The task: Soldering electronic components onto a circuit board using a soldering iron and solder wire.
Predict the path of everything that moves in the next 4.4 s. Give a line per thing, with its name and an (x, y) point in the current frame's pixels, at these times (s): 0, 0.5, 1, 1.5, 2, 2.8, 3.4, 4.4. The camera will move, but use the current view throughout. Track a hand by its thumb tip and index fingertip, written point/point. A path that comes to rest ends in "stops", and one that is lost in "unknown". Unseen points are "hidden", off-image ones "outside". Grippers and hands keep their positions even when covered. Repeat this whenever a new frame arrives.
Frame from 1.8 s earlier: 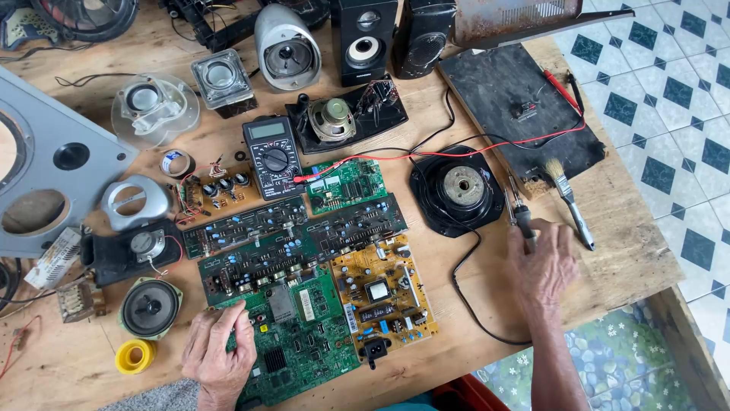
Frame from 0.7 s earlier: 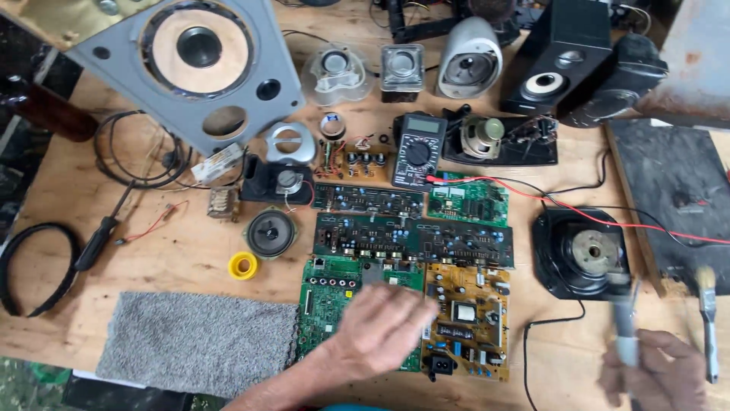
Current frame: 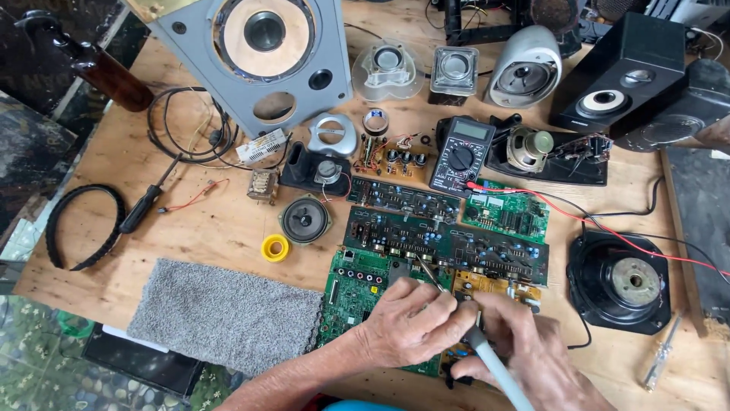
grey soldering iron: (485, 352) (499, 313) (522, 205) (462, 181) (420, 179) (441, 169) (469, 182) (518, 184)
left hand: (463, 318)/(470, 302) (406, 267)/(395, 264) (317, 184)/(318, 167) (320, 183)/(323, 163) (323, 185)/(321, 167) (328, 192)/(321, 173) (328, 190)/(319, 174) (334, 186)/(321, 170)
right hand: (458, 369)/(487, 295) (452, 301)/(457, 266) (483, 199)/(480, 175) (422, 185)/(422, 163) (387, 181)/(387, 169) (412, 165)/(404, 164) (439, 181)/(425, 172) (496, 174)/(474, 165)

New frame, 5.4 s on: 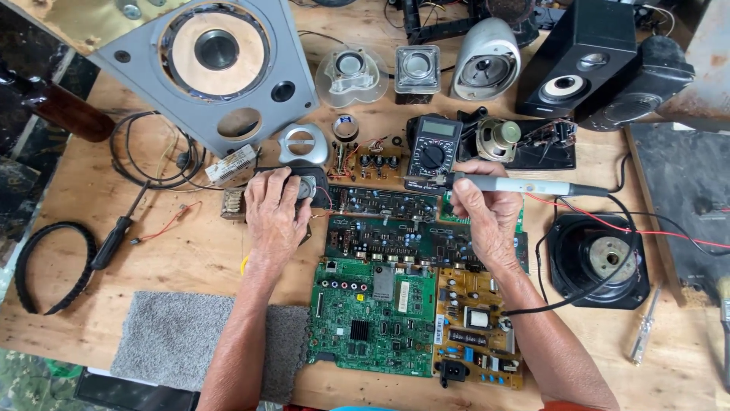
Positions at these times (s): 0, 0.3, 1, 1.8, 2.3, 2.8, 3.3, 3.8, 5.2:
grey soldering iron: (508, 184) (541, 195) (551, 205) (550, 205) (543, 204) (544, 205) (540, 203) (536, 203) (532, 203)
small round speaker driver: hidden hidden (289, 228) (284, 235) (290, 239) (290, 239) (242, 269) (226, 275) (288, 248)
left hand: (307, 196)/(295, 180) (308, 198)/(298, 180) (319, 242)/(268, 225) (308, 260)/(260, 215) (309, 265)/(272, 218) (302, 273)/(273, 218) (225, 317)/(246, 244) (179, 315)/(255, 248) (260, 265)/(239, 238)
right hand: (459, 178)/(459, 168) (499, 188)/(496, 178) (509, 196)/(506, 187) (509, 195)/(507, 184) (504, 196)/(502, 187) (505, 197)/(504, 189) (502, 196)/(501, 189) stops

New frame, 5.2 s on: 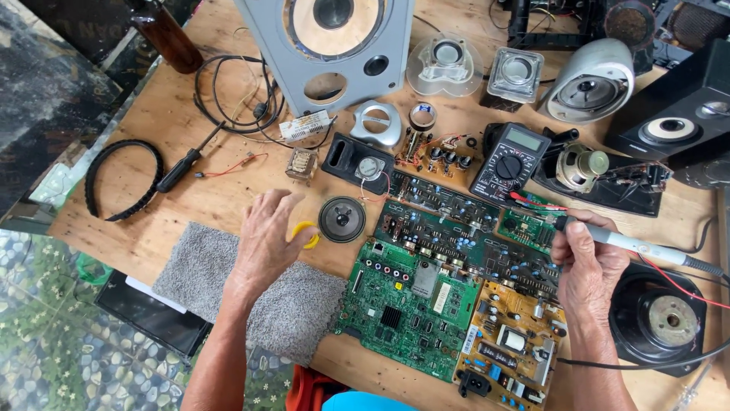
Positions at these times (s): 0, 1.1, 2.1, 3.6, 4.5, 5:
grey soldering iron: (615, 239) (627, 251) (576, 304) (590, 294) (568, 297) (553, 299)
yellow solder wire spool: (306, 236) (353, 255) (485, 289) (489, 286) (478, 278) (471, 270)
left hand: (315, 228)/(302, 197) (361, 278)/(356, 228) (485, 305)/(500, 278) (492, 297)/(506, 276) (485, 291)/(496, 273) (463, 277)/(485, 260)
right hand: (577, 223)/(575, 216) (585, 228)/(587, 215) (523, 276)/(547, 250) (537, 272)/(564, 243) (529, 268)/(546, 245) (537, 263)/(545, 246)

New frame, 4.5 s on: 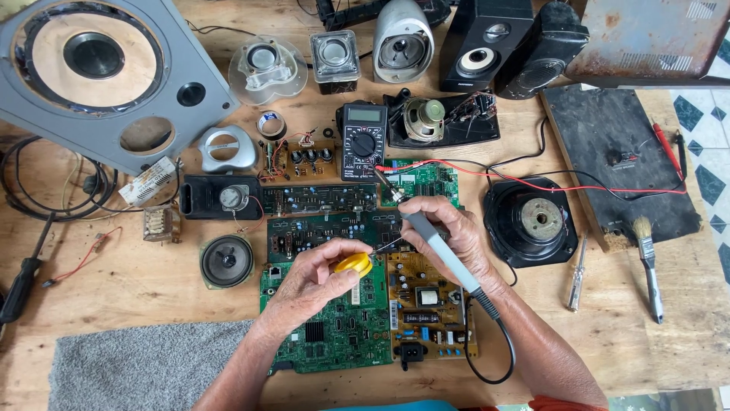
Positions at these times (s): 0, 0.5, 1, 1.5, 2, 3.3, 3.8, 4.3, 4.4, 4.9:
grey soldering iron: (439, 245) (428, 253) (428, 258) (428, 257) (427, 255) (450, 242) (430, 244) (418, 240) (419, 236) (417, 229)
yellow solder wire spool: (354, 266) (349, 260) (342, 255) (340, 256) (341, 256) (304, 259) stops
left hand: (359, 277)/(372, 252) (341, 271)/(362, 243) (334, 262)/(343, 244) (332, 259)/(338, 247) (334, 261)/(336, 249) (317, 271)/(305, 245) (312, 267)/(302, 246) (318, 268)/(306, 246) stops
right hand: (402, 233)/(404, 207) (407, 225)/(402, 209) (408, 224)/(403, 212) (410, 226)/(408, 214) (408, 223)/(406, 210) (417, 244)/(409, 231) (397, 247)/(392, 230) (390, 241)/(384, 229) (389, 239)/(384, 228) (386, 229)/(383, 222)

